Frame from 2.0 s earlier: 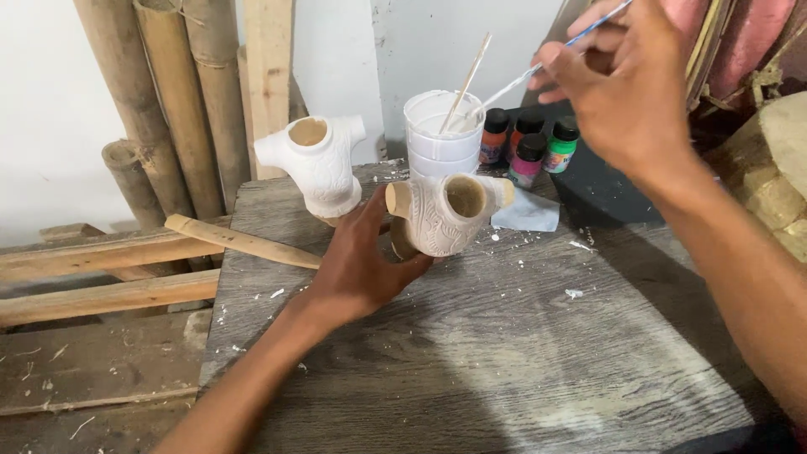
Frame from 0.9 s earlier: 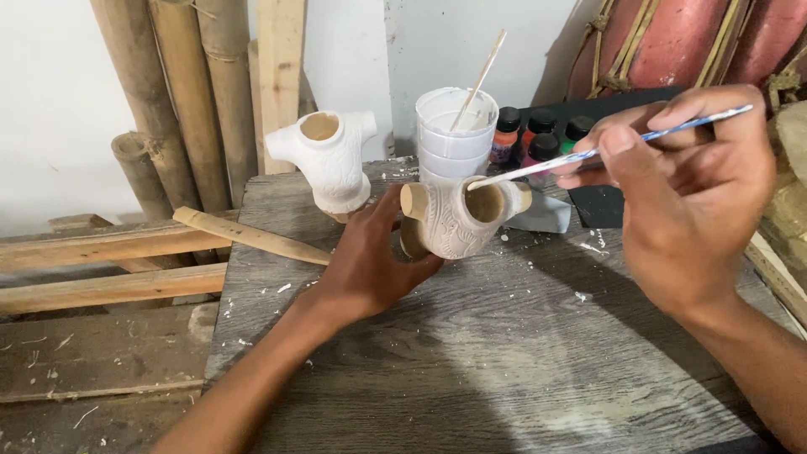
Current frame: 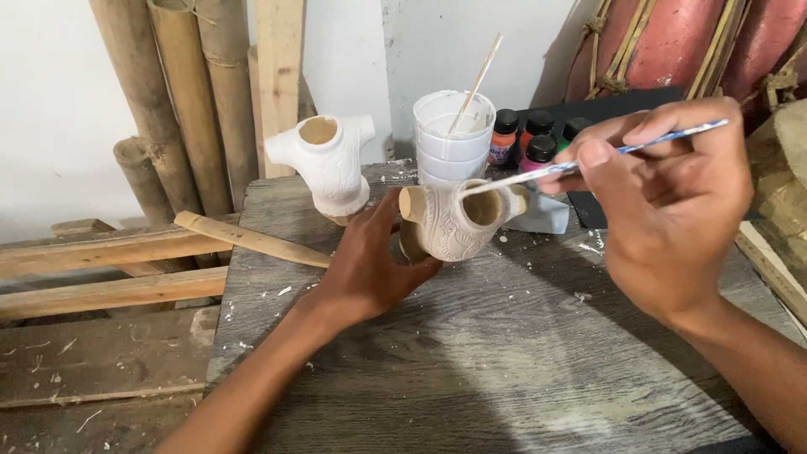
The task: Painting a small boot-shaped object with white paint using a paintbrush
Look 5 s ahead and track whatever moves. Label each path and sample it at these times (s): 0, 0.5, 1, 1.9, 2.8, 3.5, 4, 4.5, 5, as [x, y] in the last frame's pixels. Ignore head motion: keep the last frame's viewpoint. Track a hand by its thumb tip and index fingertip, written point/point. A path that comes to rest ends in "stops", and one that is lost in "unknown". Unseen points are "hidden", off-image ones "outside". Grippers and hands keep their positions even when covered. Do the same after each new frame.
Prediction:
thin blue paintbrush: [593, 159] [597, 152] [624, 143] [597, 163] [613, 151] [614, 155] [632, 159] [642, 170] [631, 184]
right hand: [591, 140]/[643, 140] [597, 133]/[650, 132] [620, 119]/[673, 117] [596, 146]/[644, 142] [603, 130]/[657, 132] [604, 133]/[658, 138] [618, 134]/[677, 135] [622, 139]/[683, 141] [611, 152]/[669, 152]

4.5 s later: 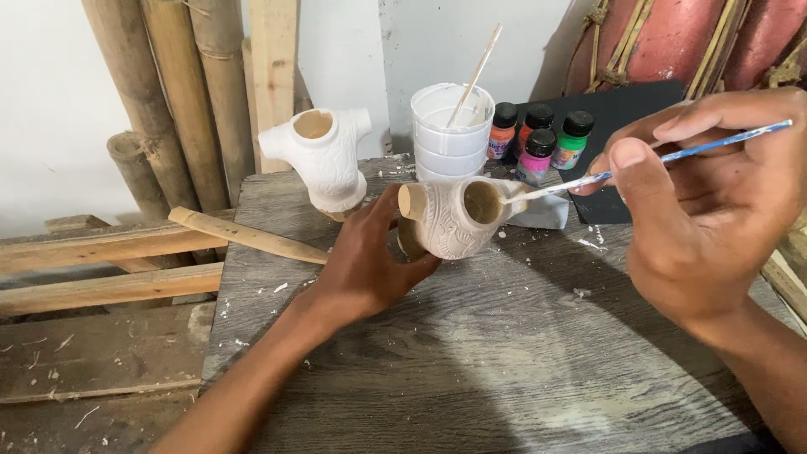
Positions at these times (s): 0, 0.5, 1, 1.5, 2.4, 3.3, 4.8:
thin blue paintbrush: [646, 164] [634, 178] [617, 182] [612, 186] [608, 169] [616, 158] [640, 148]
right hand: [625, 131]/[689, 134] [614, 145]/[674, 145] [598, 161]/[656, 162] [592, 170]/[653, 173] [594, 148]/[656, 151] [610, 131]/[662, 137] [633, 115]/[678, 127]

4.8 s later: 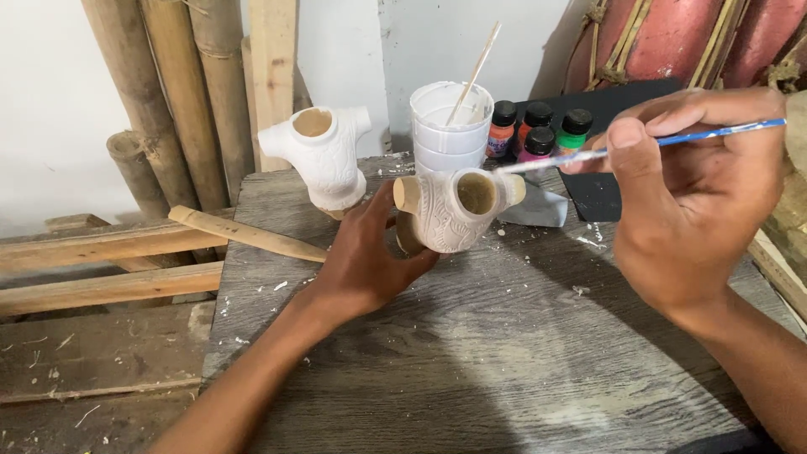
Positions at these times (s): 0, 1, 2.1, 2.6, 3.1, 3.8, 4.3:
beige carved torso-shaped figure: [453, 212] [441, 198] [443, 198] [450, 195] [455, 199] [454, 207] [457, 210]
thin blue paintbrush: [638, 146] [649, 172] [571, 252] [553, 254] [557, 257] [555, 268] [546, 277]
left hand: [439, 252]/[422, 200] [454, 251]/[426, 194] [457, 254]/[422, 198] [457, 252]/[424, 195] [462, 258]/[428, 194] [467, 263]/[426, 199] [468, 266]/[428, 205]
right hand: [631, 113]/[676, 124] [631, 168]/[701, 158] [551, 251]/[571, 264] [531, 249]/[556, 272] [540, 255]/[558, 283] [536, 275]/[545, 282] [535, 283]/[528, 285]

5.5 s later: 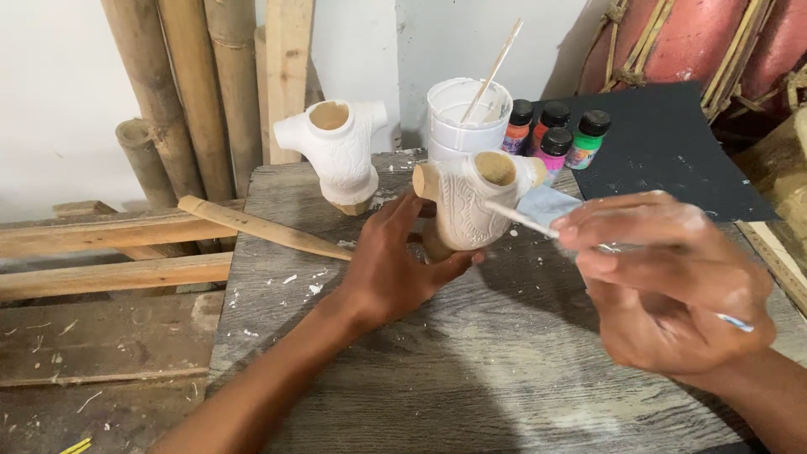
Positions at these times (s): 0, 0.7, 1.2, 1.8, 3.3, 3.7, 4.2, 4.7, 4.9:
thin blue paintbrush: [610, 261] [598, 278] [600, 272] [602, 277] [562, 292] [556, 290] [566, 295] [561, 292] [569, 297]
right hand: [590, 256]/[602, 263] [576, 276]/[577, 275] [590, 263]/[579, 280] [584, 276]/[577, 285] [549, 292]/[529, 299] [558, 294]/[531, 295] [529, 292]/[538, 291] [557, 294]/[539, 289] [544, 303]/[536, 295]

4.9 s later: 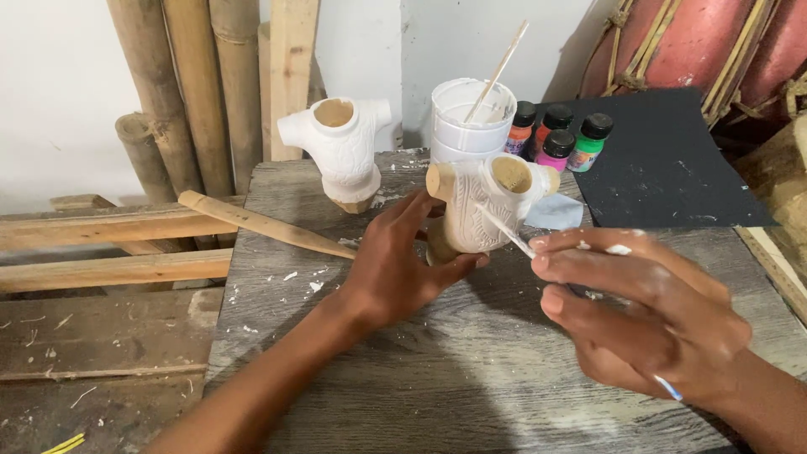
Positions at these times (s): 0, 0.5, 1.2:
thin blue paintbrush: [575, 298] [578, 297] [555, 306]
right hand: [549, 304]/[543, 296] [542, 303]/[553, 298] [544, 312]/[523, 312]

